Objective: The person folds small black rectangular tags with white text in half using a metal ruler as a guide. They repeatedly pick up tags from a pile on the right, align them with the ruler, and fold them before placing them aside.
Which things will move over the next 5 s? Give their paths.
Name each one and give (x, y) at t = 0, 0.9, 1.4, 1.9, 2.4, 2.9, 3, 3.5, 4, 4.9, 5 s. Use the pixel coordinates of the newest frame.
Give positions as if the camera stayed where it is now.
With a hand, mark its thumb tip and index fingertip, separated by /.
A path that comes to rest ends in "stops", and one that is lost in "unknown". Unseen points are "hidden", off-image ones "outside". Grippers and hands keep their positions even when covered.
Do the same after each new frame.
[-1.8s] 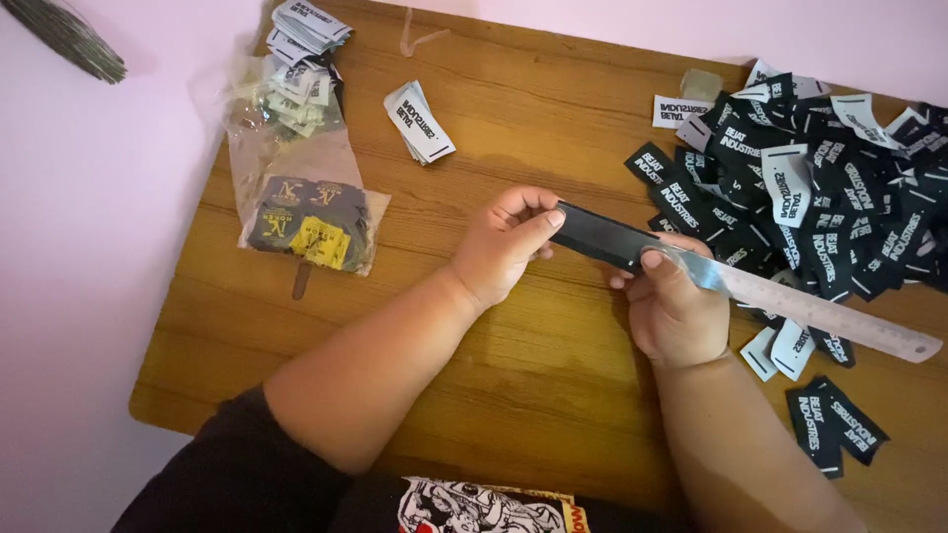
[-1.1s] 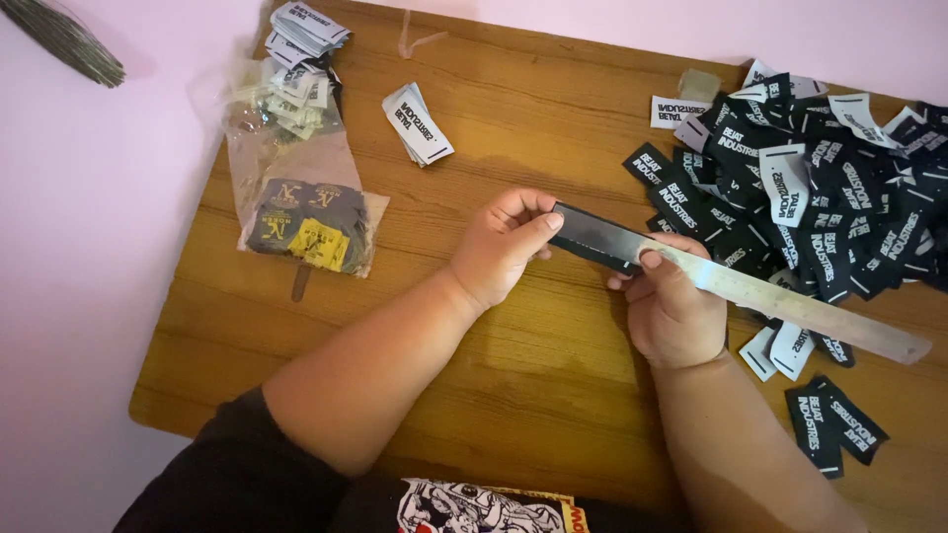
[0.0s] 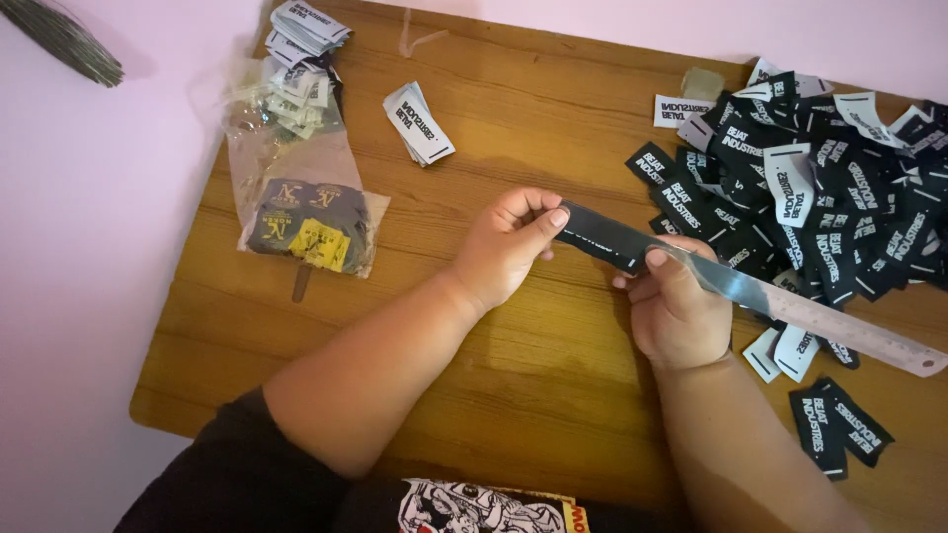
metal ruler: (755, 293) (788, 287) (785, 314) (795, 318) (792, 316) (792, 320) (792, 321) (793, 319) (795, 309) stops
black tag with white text and white back: (601, 243) (583, 253) (582, 249) (594, 266) (593, 262) (591, 270) stops
left hand: (562, 216)/(561, 209) (578, 251)/(585, 238) (581, 241)/(576, 229) (590, 264)/(592, 253) (589, 258)/(587, 237) stops
right hand: (654, 257)/(648, 258) (612, 266)/(613, 246) (639, 261)/(629, 228) (603, 271)/(596, 268) (614, 261)/(611, 256) (619, 256)/(606, 276) (620, 259)/(612, 271) (623, 267)/(616, 254) (618, 264)/(622, 253) (624, 269)/(619, 260) (619, 272)/(612, 271)

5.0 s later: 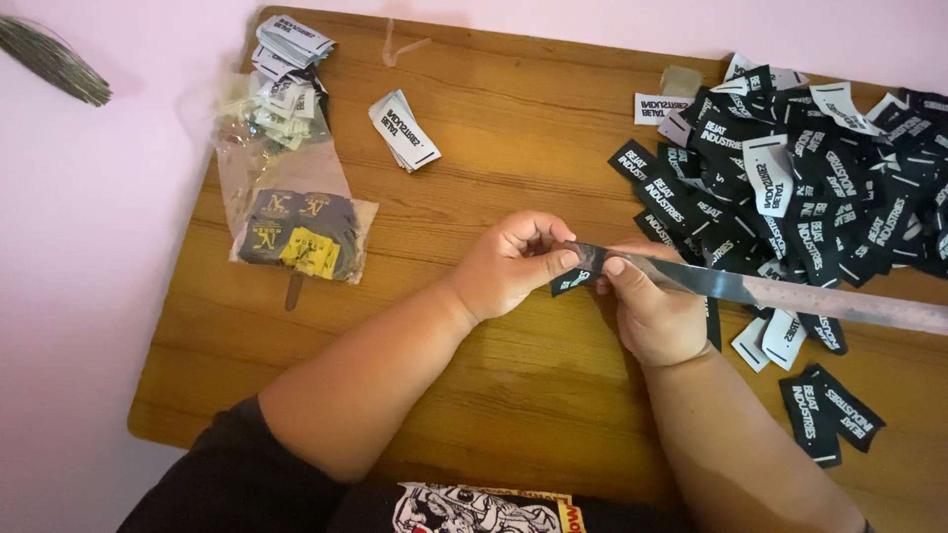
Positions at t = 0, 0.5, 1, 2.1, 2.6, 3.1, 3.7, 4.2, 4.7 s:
metal ruler: (775, 295) (755, 310) (725, 295) (748, 278) (737, 274) (729, 280) (701, 270) (687, 277) (687, 277)
black tag with white text and white back: (581, 266) (572, 274) (550, 258) (583, 245) (567, 241) (526, 221) (563, 253) (589, 262) (595, 251)
left hand: (573, 260)/(572, 240) (576, 265)/(579, 250) (558, 238)/(550, 220) (547, 238)/(544, 220) (550, 247)/(551, 230) (536, 211)/(531, 198) (565, 251)/(558, 238) (568, 245)/(569, 246) (558, 237)/(550, 243)
right hand: (604, 267)/(597, 267) (594, 264)/(600, 246) (628, 255)/(605, 233) (612, 260)/(614, 241) (619, 260)/(615, 238) (660, 236)/(655, 240) (643, 251)/(593, 224) (601, 264)/(610, 250) (625, 248)/(625, 261)

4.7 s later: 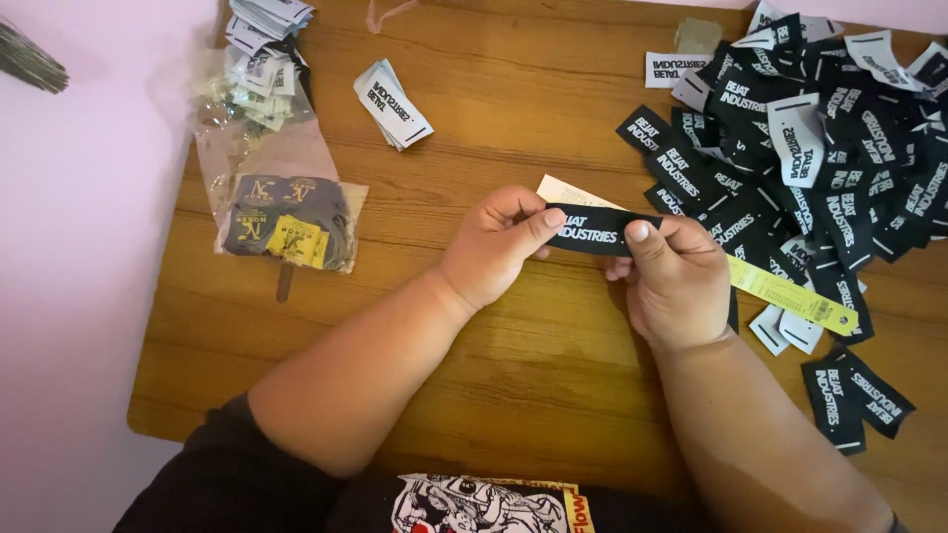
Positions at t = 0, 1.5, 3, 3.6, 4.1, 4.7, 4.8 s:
metal ruler: (701, 256) (701, 256) (701, 256) (701, 256) (696, 263) (676, 259) (677, 261)
black tag with white text and white back: (600, 231) (649, 201) (637, 201) (755, 138) stops
black tag with white text and white back: (393, 105) (393, 105) (393, 105) (393, 105) (403, 117) (415, 123) (456, 140)
left hand: (560, 217)/(551, 224) (562, 207)/(560, 222) (559, 214)/(560, 216) (432, 151)/(428, 121) (411, 147)/(416, 145) (399, 111)/(403, 110) (418, 118)/(423, 119)
right hand: (634, 227)/(633, 241) (635, 225)/(646, 224) (675, 203)/(674, 209) (571, 280)/(572, 255) (607, 252)/(615, 226) (624, 236)/(621, 232) (608, 241)/(602, 228)

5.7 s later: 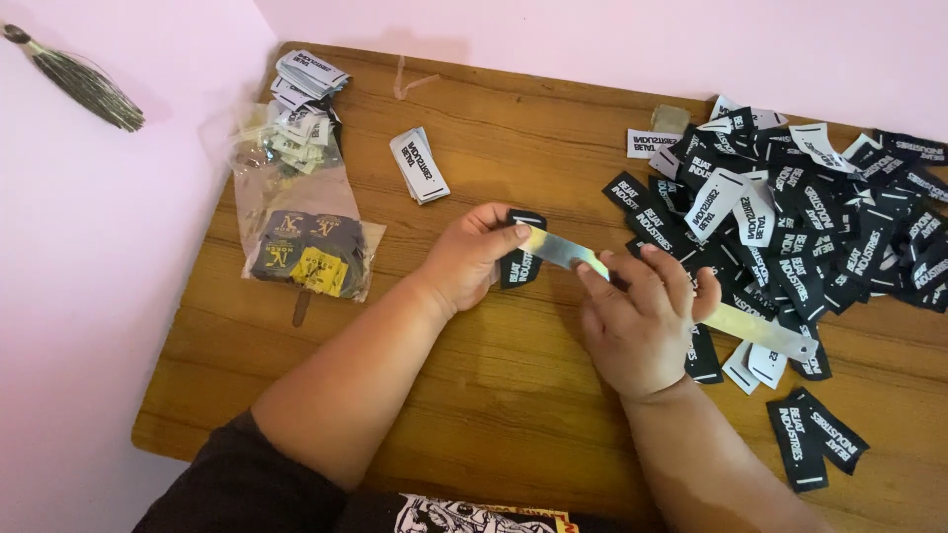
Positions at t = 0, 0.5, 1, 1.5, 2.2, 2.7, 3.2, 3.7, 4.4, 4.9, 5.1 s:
metal ruler: (670, 296) (717, 334) (722, 355) (740, 352) (740, 348) (744, 336) (746, 338) (744, 329) (741, 325) (749, 322) (734, 344)
black tag with white text and white back: (521, 250) (535, 262) (555, 289) (565, 281) (572, 279) (572, 280) (572, 278) (570, 276) (570, 276) (572, 293) (563, 290)
left hand: (534, 235)/(531, 220) (547, 248)/(541, 236) (566, 267)/(567, 264) (563, 275)/(563, 253) (562, 276)/(563, 254) (561, 270)/(564, 249) (561, 268)/(562, 249) (560, 271)/(563, 250) (561, 271)/(560, 253) (564, 292)/(576, 257) (568, 289)/(576, 271)
right hand: (592, 279)/(585, 270) (557, 312)/(577, 261) (584, 297)/(591, 289) (584, 291)/(591, 278) (587, 287)/(585, 270) (589, 284)/(586, 265) (592, 288)/(593, 265) (582, 284)/(589, 262) (585, 288)/(581, 267) (579, 290)/(578, 269) (568, 297)/(578, 265)

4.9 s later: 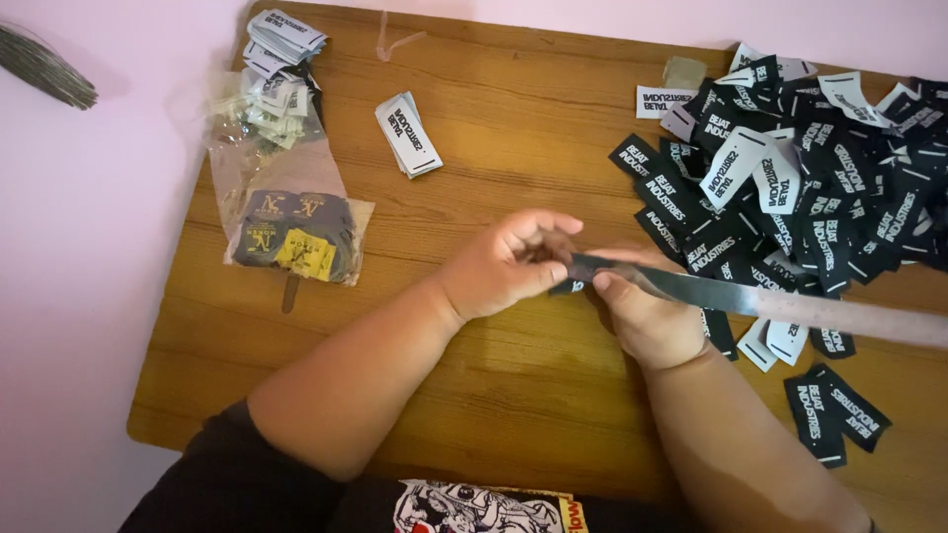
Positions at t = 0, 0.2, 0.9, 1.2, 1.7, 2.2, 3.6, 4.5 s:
metal ruler: (770, 303) (753, 329) (737, 302) (742, 282) (736, 283) (741, 290) (740, 288) (763, 281)
black tag with white text and white back: (575, 275) (565, 273) (567, 254) (580, 248) (588, 241) (588, 244) (584, 242) (559, 275)
left hand: (566, 274)/(578, 235) (570, 270)/(579, 250) (549, 240)/(532, 225) (550, 233)/(539, 223) (549, 225)/(542, 215) (546, 223)/(540, 216) (544, 220)/(539, 210) (557, 254)/(566, 240)
right hand: (582, 270)/(582, 248) (570, 279)/(581, 243) (598, 254)/(599, 236) (616, 254)/(624, 232) (609, 259)/(618, 236) (630, 259)/(614, 264) (618, 253)/(614, 258) (598, 268)/(604, 237)

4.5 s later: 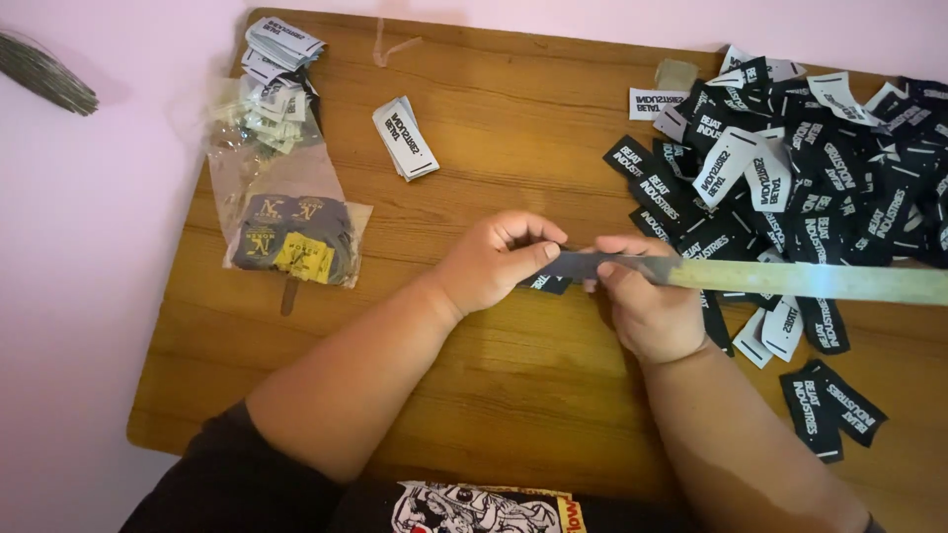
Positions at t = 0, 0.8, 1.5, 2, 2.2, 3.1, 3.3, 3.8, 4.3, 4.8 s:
metal ruler: (755, 277) (767, 303) (760, 302) (758, 302) (757, 303) (756, 303) (745, 310) (705, 310) (717, 323) (701, 306)
black tag with white text and white back: (555, 274) (571, 269) (571, 264) (570, 265) (570, 265) (567, 270) (563, 280) (555, 266) (546, 257) (544, 261)
left hand: (553, 252)/(561, 239) (560, 263)/(564, 243) (556, 256)/(555, 233) (559, 253)/(558, 234) (558, 254)/(557, 234) (557, 261)/(557, 239) (566, 277)/(571, 253) (545, 248)/(533, 234) (546, 236)/(526, 215) (546, 249)/(518, 220)
right hand: (594, 266)/(599, 236) (582, 262)/(579, 245) (595, 262)/(592, 250) (594, 265)/(591, 253) (593, 266)/(592, 250) (590, 264)/(589, 250) (575, 272)/(577, 253) (562, 295)/(568, 254) (564, 278)/(583, 281) (589, 257)/(564, 230)

